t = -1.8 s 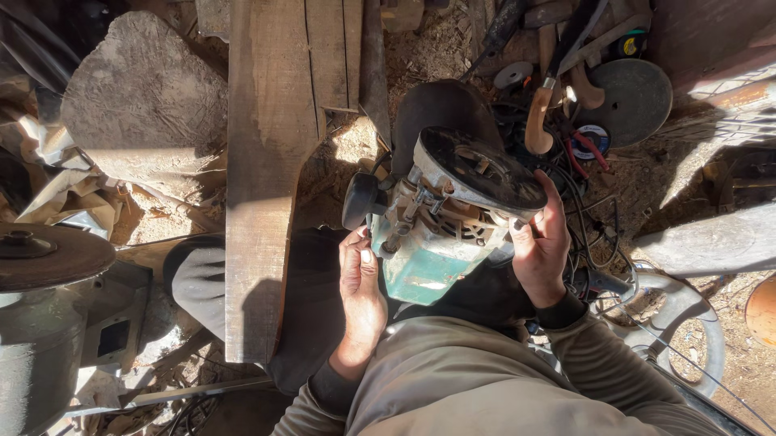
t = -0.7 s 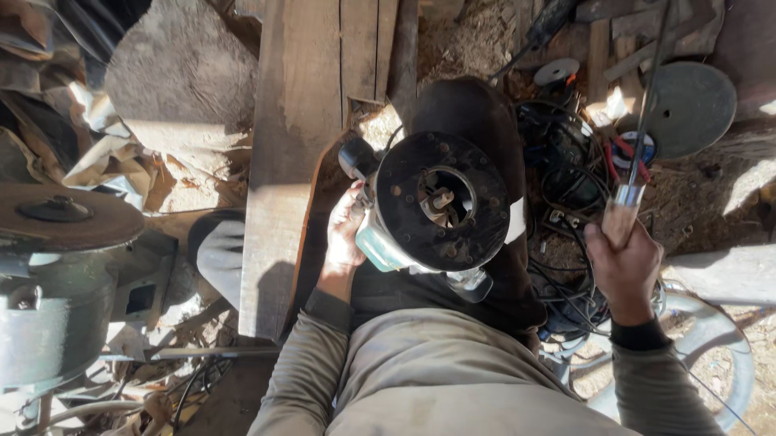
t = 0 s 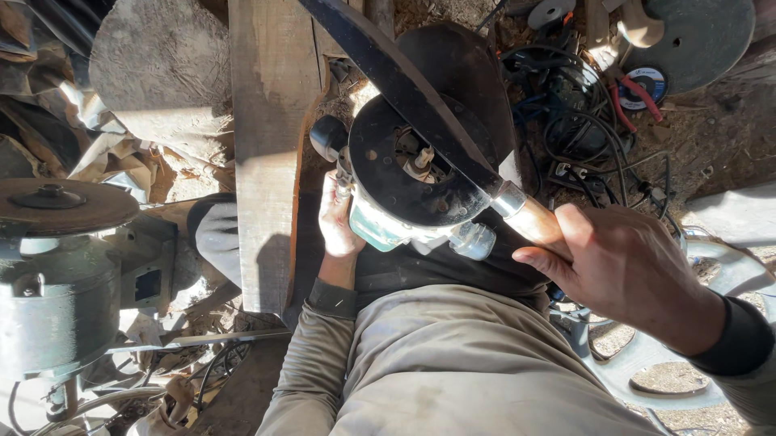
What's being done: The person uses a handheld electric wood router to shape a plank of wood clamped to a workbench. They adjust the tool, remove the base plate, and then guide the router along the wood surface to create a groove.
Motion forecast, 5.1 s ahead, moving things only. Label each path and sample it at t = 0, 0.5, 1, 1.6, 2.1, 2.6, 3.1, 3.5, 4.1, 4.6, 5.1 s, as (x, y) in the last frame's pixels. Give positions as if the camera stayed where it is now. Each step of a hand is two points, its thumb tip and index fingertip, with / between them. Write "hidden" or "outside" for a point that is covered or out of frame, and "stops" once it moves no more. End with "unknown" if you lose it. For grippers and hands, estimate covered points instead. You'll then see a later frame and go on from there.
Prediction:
green electric wood router: (412, 182) (413, 180) (411, 179) (415, 179) (416, 176) (418, 177) (419, 177) (428, 177) (467, 173) (439, 180) (440, 182)
large knife with wooden handle: (443, 131) (455, 136) (451, 137) (455, 134) (455, 130) (455, 128) (468, 125) (651, 14) (634, 4) stops
left hand: (340, 184)/(351, 173) (347, 191)/(349, 177) (346, 188)/(354, 171) (345, 187)/(356, 178) (345, 184)/(356, 174) (347, 184)/(361, 169) (347, 190)/(359, 171) (356, 199)/(364, 182) (383, 216)/(394, 200) (379, 221)/(390, 215) (389, 228)/(388, 210)
right hand: (515, 261)/(566, 235) (521, 259)/(565, 230) (520, 260)/(560, 225) (523, 257)/(565, 223) (528, 257)/(567, 220) (528, 252)/(569, 218) (538, 237)/(585, 223) (603, 104)/(624, 117) (623, 36)/(643, 47) (449, 164)/(487, 120) (489, 163)/(518, 120)

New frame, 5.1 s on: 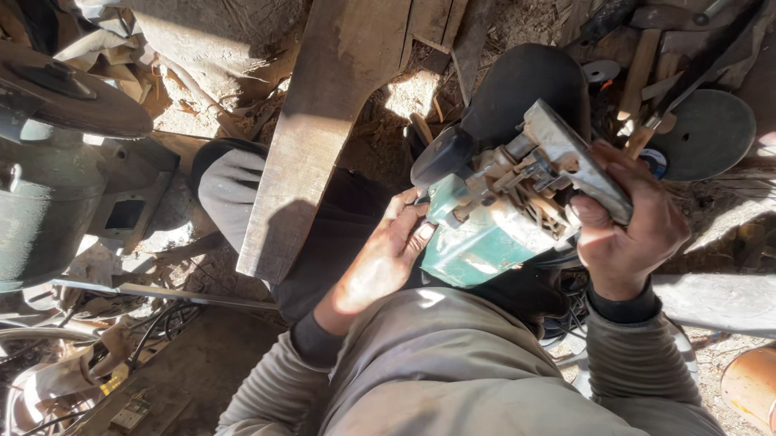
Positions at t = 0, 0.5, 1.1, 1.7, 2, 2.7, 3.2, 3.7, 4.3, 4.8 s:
green electric wood router: (509, 200) (504, 201) (491, 195) (495, 195) (488, 195) (484, 195) (492, 202) (468, 211) (467, 205) (452, 221)
large knife with wooden handle: (679, 91) (679, 91) (679, 91) (679, 91) (679, 91) (679, 91) (679, 91) (703, 99) (678, 163) (541, 163)
left hand: (434, 230)/(435, 212) (421, 220)/(431, 203) (412, 217)/(427, 197) (410, 221)/(412, 204) (406, 217)/(413, 213) (408, 226)/(419, 208) (410, 235)/(414, 215) (401, 232)/(413, 215) (405, 225)/(415, 213) (394, 235)/(404, 226)
right hand: (577, 196)/(611, 165) (552, 195)/(592, 170) (521, 193)/(567, 166) (540, 192)/(582, 169) (529, 195)/(574, 169) (511, 198)/(560, 178) (538, 211)/(605, 173) (647, 126)/(671, 127) (664, 236)/(668, 220) (611, 268)/(632, 251)

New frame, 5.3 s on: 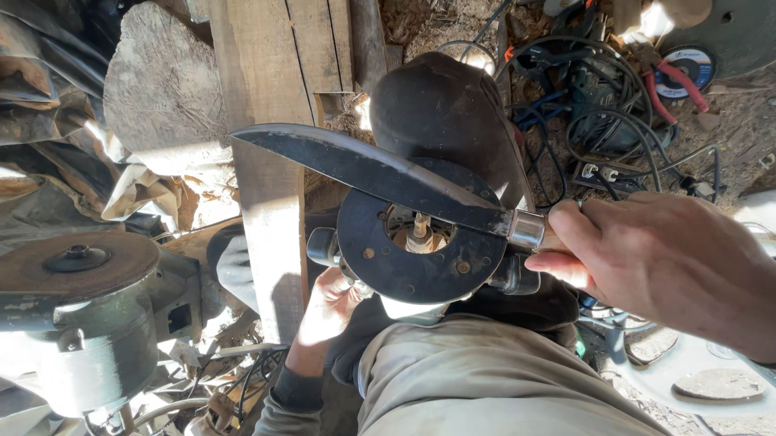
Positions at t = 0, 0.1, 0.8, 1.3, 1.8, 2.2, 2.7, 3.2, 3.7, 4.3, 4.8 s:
green electric wood router: (421, 246) (420, 245) (414, 241) (414, 241) (442, 216) (447, 214) (431, 207) (454, 259) (492, 201) (533, 185) (518, 180)
large knife with wooden handle: (430, 194) (430, 194) (434, 195) (446, 161) (703, 2) (676, 3) outside stops
left hand: (370, 287)/(375, 286) (370, 286)/(377, 284) (371, 284)/(373, 271) (373, 289)/(373, 276) (379, 263)/(371, 247) (386, 263)/(382, 251) (366, 242)/(349, 227) (407, 268)/(396, 248) (439, 243)/(425, 212) (444, 229)/(427, 199) (437, 216)/(423, 192)
right hand: (549, 280)/(577, 247) (548, 280)/(575, 246) (544, 273)/(569, 241) (549, 229)/(581, 212) (662, 54)/(694, 67) (637, 61)/(693, 53) (475, 178)/(482, 99) (488, 240)/(414, 175) (565, 276)/(558, 264) (679, 248)/(684, 255) (641, 209)/(639, 218)

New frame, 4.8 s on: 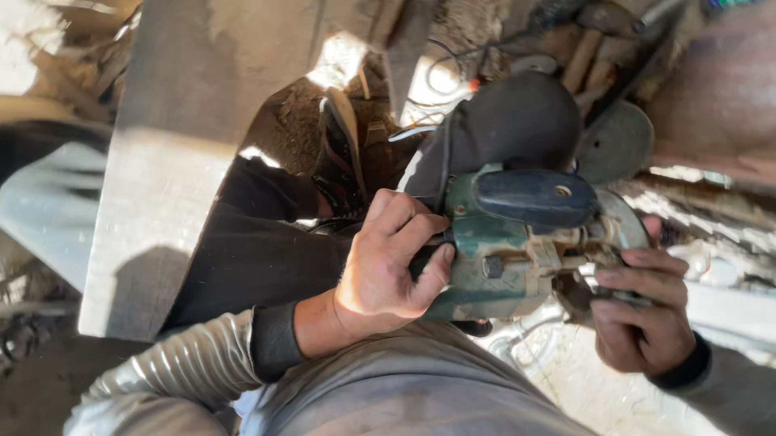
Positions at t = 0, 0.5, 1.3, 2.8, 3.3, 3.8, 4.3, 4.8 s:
green electric wood router: (530, 248) (535, 262) (498, 268) (471, 280) (464, 279) (460, 272) (434, 308) (448, 266)
left hand: (446, 253)/(448, 227) (468, 280)/(472, 250) (424, 279)/(406, 263) (400, 281)/(396, 272) (402, 287)/(389, 274) (393, 282)/(393, 257) (491, 294)/(476, 184) (390, 232)/(380, 211)
right hand: (594, 302)/(599, 313) (601, 298)/(598, 307) (546, 329)/(557, 275) (515, 318)/(520, 249) (521, 305)/(521, 241) (515, 291)/(522, 225) (497, 310)/(485, 263) (499, 329)/(514, 276)

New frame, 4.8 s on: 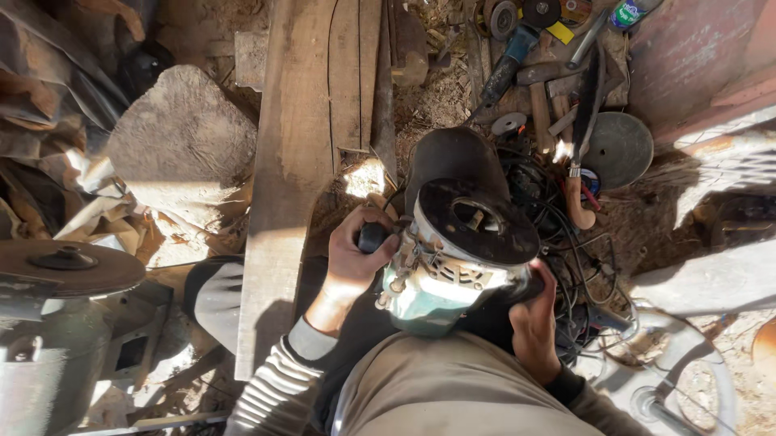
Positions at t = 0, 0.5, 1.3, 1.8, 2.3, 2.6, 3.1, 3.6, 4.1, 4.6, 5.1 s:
green electric wood router: (455, 257) (480, 192) (486, 194) (483, 179) (473, 173) (465, 201) (452, 200) (460, 195) (449, 166) (427, 159) (425, 161)
left hand: (397, 237)/(386, 226) (443, 276)/(439, 261) (468, 144)/(424, 169) (444, 128)/(413, 162) (407, 128)/(396, 158) (392, 223)/(372, 233) (377, 159)/(394, 127) (375, 164)/(382, 152) (349, 109)/(363, 110) (339, 103)/(355, 108) (337, 107)/(352, 112)
right hand: (524, 299)/(531, 262) (484, 109)/(486, 97) (449, 109)/(443, 86) (491, 238)/(502, 212) (493, 232)/(507, 189) (520, 189)/(512, 167) (518, 178)/(503, 168) (503, 244)/(508, 222) (521, 192)/(519, 143) (490, 184)/(496, 164) (486, 187)/(499, 168)

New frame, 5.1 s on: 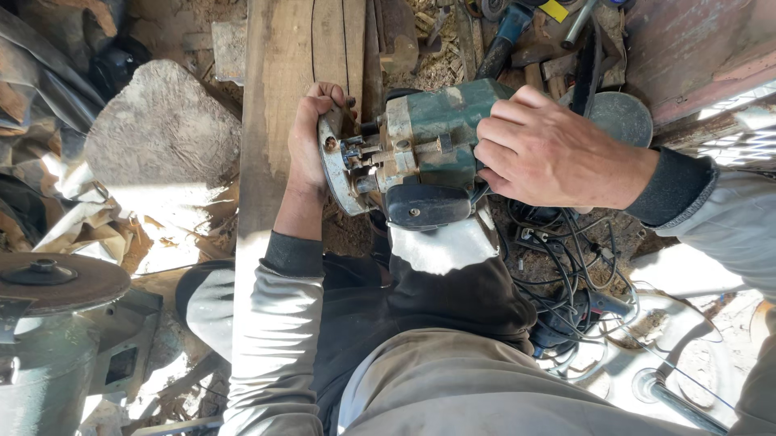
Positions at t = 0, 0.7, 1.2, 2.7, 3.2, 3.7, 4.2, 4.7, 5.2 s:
green electric wood router: (418, 153) (417, 149) (422, 158) (366, 295) (341, 285) (243, 277) (228, 103) (201, 107) (196, 107)
large knife with wooden handle: (586, 85) (586, 85) (586, 85) (586, 85) (562, 145) (582, 119) (451, 71) (166, 74) (187, 56)
left hand: (321, 98)/(338, 103) (320, 102)/(336, 108) (313, 127)/(325, 129) (264, 283)/(277, 266) (274, 261)/(299, 250) (124, 241)/(182, 236) (77, 30)/(146, 51) (81, 22)/(149, 49) (121, 35)/(155, 65)
right hand: (485, 178)/(498, 157) (491, 169)/(481, 152) (507, 159)/(537, 87) (479, 266)/(444, 290) (524, 186)/(576, 165) (554, 158)/(563, 162) (500, 184)/(528, 166) (298, 161)/(343, 124) (300, 147)/(321, 93)

